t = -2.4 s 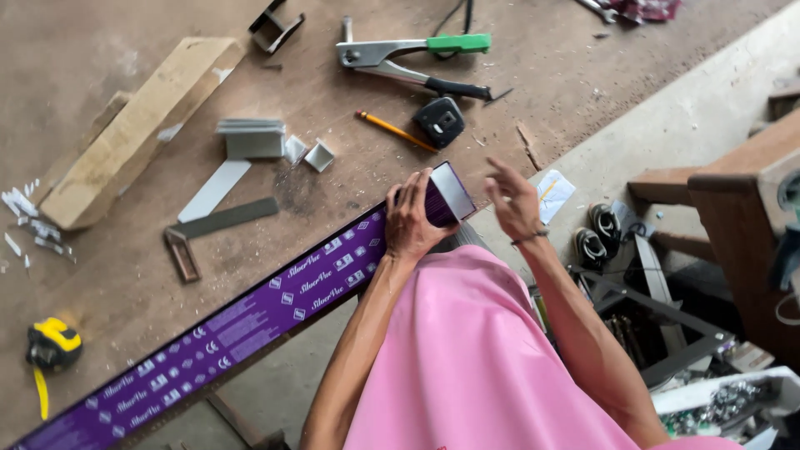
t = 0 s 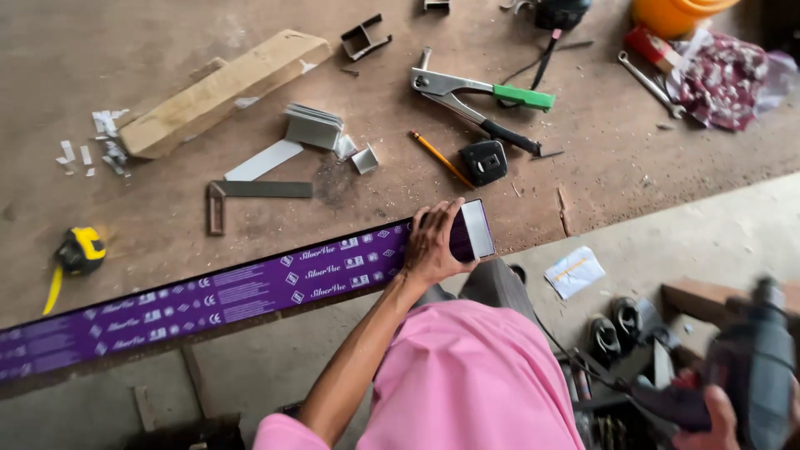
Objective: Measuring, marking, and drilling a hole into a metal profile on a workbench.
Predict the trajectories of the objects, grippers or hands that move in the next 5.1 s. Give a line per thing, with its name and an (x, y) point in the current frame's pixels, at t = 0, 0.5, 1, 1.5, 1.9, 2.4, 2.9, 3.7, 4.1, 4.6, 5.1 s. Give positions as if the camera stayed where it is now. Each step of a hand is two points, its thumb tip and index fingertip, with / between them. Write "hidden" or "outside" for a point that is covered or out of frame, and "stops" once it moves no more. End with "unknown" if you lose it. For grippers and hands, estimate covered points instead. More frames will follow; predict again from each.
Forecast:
dark green electric drill: hidden (564, 283) (536, 263) (526, 256) (524, 253) (519, 252) (508, 246) (497, 234) stops
long metal profile with purple film: (244, 291) (275, 277) (283, 276) (284, 273) (286, 272) stops

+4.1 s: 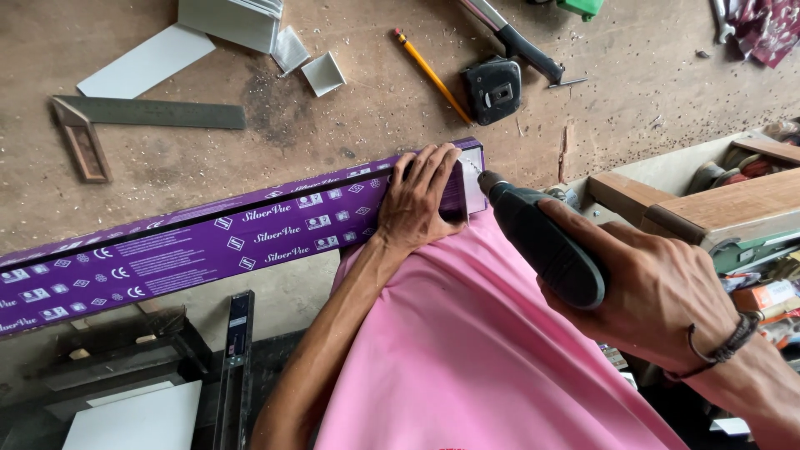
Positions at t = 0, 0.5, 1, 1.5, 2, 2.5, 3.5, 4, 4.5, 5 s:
dark green electric drill: (545, 241) (546, 240) (540, 243) (530, 238) (528, 240) (527, 242) (525, 241) (525, 243) (522, 239) (529, 241)
right hand: (557, 288)/(547, 197) (558, 287)/(547, 196) (554, 291)/(548, 199) (545, 286)/(530, 192) (548, 294)/(525, 195) (541, 295)/(517, 197) (544, 280)/(511, 205) (550, 288)/(511, 204) (549, 278)/(506, 206) (560, 283)/(515, 206)

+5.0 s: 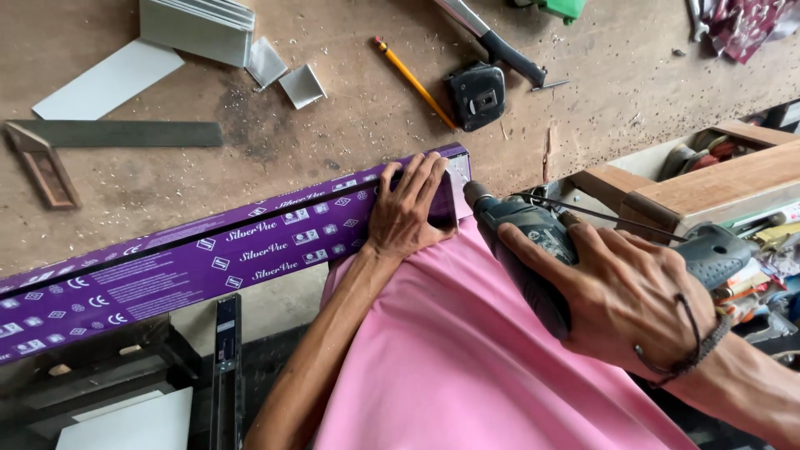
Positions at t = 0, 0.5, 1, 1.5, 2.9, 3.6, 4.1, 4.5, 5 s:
dark green electric drill: (524, 255) (531, 249) (534, 248) (522, 245) (575, 279) (552, 256) (541, 254) (538, 247) (546, 241)
right hand: (555, 295)/(509, 222) (587, 304)/(525, 217) (583, 294)/(523, 214) (556, 284)/(511, 209) (582, 320)/(584, 250) (561, 295)/(556, 222) (554, 293)/(543, 219) (556, 285)/(537, 213) (574, 271)/(544, 212)

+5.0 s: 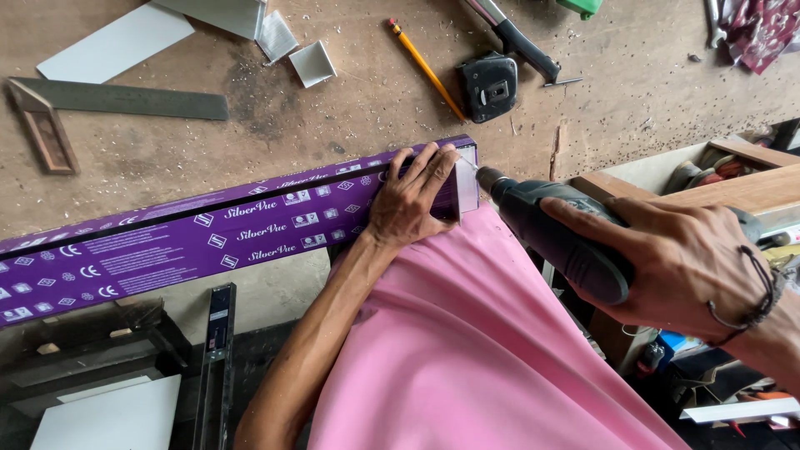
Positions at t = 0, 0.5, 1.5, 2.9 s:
dark green electric drill: (555, 231) (559, 232) (524, 215) (519, 215)
left hand: (463, 213)/(451, 152) (462, 209)/(450, 152) (466, 230)/(451, 153) (461, 217)/(452, 149)
right hand: (581, 264)/(554, 200) (574, 260)/(537, 211) (555, 253)/(515, 181) (544, 243)/(520, 207)

